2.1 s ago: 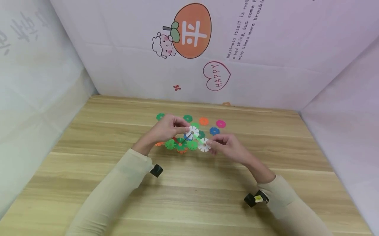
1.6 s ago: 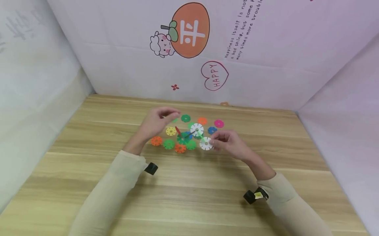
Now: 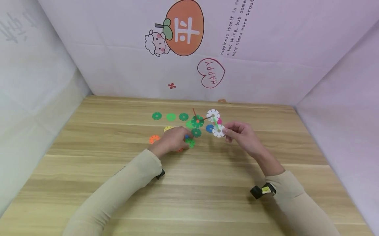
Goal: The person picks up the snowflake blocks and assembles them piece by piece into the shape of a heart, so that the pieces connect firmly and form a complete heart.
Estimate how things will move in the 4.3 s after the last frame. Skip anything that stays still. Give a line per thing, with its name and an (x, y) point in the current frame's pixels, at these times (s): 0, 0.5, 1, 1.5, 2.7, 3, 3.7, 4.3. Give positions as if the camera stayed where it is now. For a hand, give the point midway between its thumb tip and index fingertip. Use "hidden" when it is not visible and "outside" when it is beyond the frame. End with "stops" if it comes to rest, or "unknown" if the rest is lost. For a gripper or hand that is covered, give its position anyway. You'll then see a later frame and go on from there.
light green snowflake block: (190, 142) (193, 142) (201, 135) (201, 135) (207, 134) (205, 136) (214, 138) (216, 137)
left hand: (194, 143) (196, 143) (202, 140) (203, 140) (209, 137) (208, 142) (181, 149) (182, 147)
right hand: (227, 130) (224, 129) (218, 128) (216, 129) (220, 131) (218, 132) (226, 132) (228, 131)

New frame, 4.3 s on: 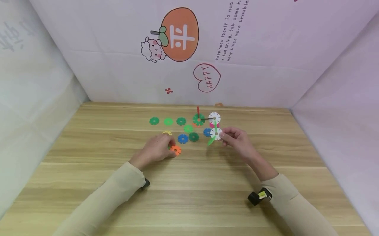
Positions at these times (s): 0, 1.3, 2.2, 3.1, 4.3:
light green snowflake block: (212, 140) (204, 138) (203, 139) (204, 137) (210, 130)
orange snowflake block: (176, 150) (195, 144) (196, 145) (198, 143) (205, 137)
left hand: (179, 151) (198, 147) (198, 147) (200, 145) (190, 140)
right hand: (224, 134) (216, 132) (216, 135) (216, 133) (213, 138)

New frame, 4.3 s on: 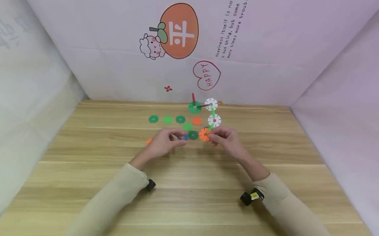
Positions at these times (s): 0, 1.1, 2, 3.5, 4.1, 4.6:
multicolored chain of snowflake blocks: (213, 113) (221, 112) (213, 110) (212, 110) (212, 109) (219, 110)
light green snowflake block: (210, 128) (219, 126) (208, 124) (207, 121) (209, 119) (218, 120)
orange snowflake block: (205, 135) (214, 133) (202, 130) (203, 128) (204, 126) (214, 127)
light green snowflake block: hidden (164, 145) (193, 137) (198, 132) (199, 134) (210, 136)
left hand: (190, 139) (168, 144) (195, 142) (200, 136) (185, 140) (154, 140)
right hand: (213, 136) (222, 134) (209, 132) (208, 130) (210, 129) (219, 130)

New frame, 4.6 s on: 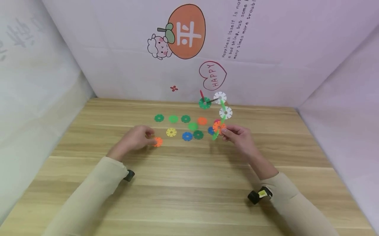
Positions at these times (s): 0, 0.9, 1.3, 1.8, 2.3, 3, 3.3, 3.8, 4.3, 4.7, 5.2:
multicolored chain of snowflake blocks: (225, 110) (226, 111) (220, 109) (220, 107) (218, 110) (214, 113) (215, 114) (226, 114) (234, 113) (234, 113) (225, 109)
light green snowflake block: (223, 120) (225, 121) (218, 118) (216, 115) (215, 118) (212, 120) (212, 122) (222, 122) (230, 121) (230, 121) (221, 116)
orange snowflake block: (219, 127) (222, 129) (214, 125) (211, 122) (209, 124) (208, 128) (208, 130) (219, 128) (226, 128) (225, 127) (216, 123)
light green snowflake block: (216, 136) (219, 138) (210, 133) (206, 131) (206, 133) (205, 136) (204, 137) (214, 136) (222, 135) (221, 134) (211, 130)
orange snowflake block: (158, 142) (158, 140) (186, 140) (199, 140) (201, 141) (202, 142) (201, 144) (210, 142) (218, 140) (217, 140) (206, 136)
yellow snowflake block: (171, 132) (171, 132) (171, 132) (171, 132) (171, 132) (171, 132) (171, 132) (171, 132) (172, 132) (173, 133) (195, 143)
left hand: (160, 139) (162, 139) (187, 142) (201, 141) (204, 141) (203, 142) (198, 141) (175, 135) (174, 132) (175, 131) (197, 143)
right hand: (225, 130) (228, 131) (219, 128) (216, 126) (216, 128) (213, 131) (214, 133) (224, 131) (231, 130) (231, 130) (220, 126)

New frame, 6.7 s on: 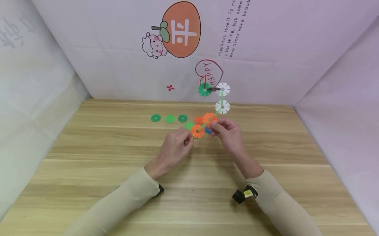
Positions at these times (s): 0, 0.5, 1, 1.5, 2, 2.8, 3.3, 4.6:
multicolored chain of snowflake blocks: (222, 107) (221, 107) (221, 104) (223, 100) (221, 98) (212, 96) (212, 97) (218, 98)
light green snowflake block: (216, 113) (215, 114) (215, 111) (217, 108) (218, 106) (210, 105) (210, 105) (215, 106)
left hand: (193, 141) (195, 141) (195, 140) (196, 139) (202, 139) (205, 142) (205, 141) (205, 137)
right hand: (215, 124) (215, 124) (215, 122) (207, 130) stops

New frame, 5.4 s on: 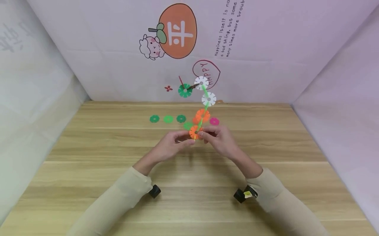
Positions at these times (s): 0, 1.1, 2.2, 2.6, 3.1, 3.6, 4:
multicolored chain of snowflake blocks: (208, 99) (217, 113) (221, 122) (212, 114) (213, 110) (196, 104) (183, 103)
light green snowflake block: (206, 108) (216, 122) (221, 131) (213, 122) (200, 117) (187, 111) (176, 106)
orange snowflake block: (203, 116) (215, 130) (220, 139) (210, 131) (197, 125) (183, 119) (171, 114)
light green snowflake block: (200, 124) (214, 139) (221, 149) (211, 139) (195, 131) (178, 124) (164, 117)
orange snowflake block: (195, 132) (211, 146) (219, 157) (208, 146) (203, 142) (179, 132) (159, 124)
yellow snowflake block: (195, 138) (210, 156) (219, 168) (206, 156) (201, 150) (164, 135) (151, 129)
left hand: (199, 138) (176, 125) (197, 121) (192, 113) (199, 113) (203, 114) (198, 117)
right hand: (202, 134) (218, 149) (226, 159) (226, 141) (203, 121) (201, 114) (199, 115)

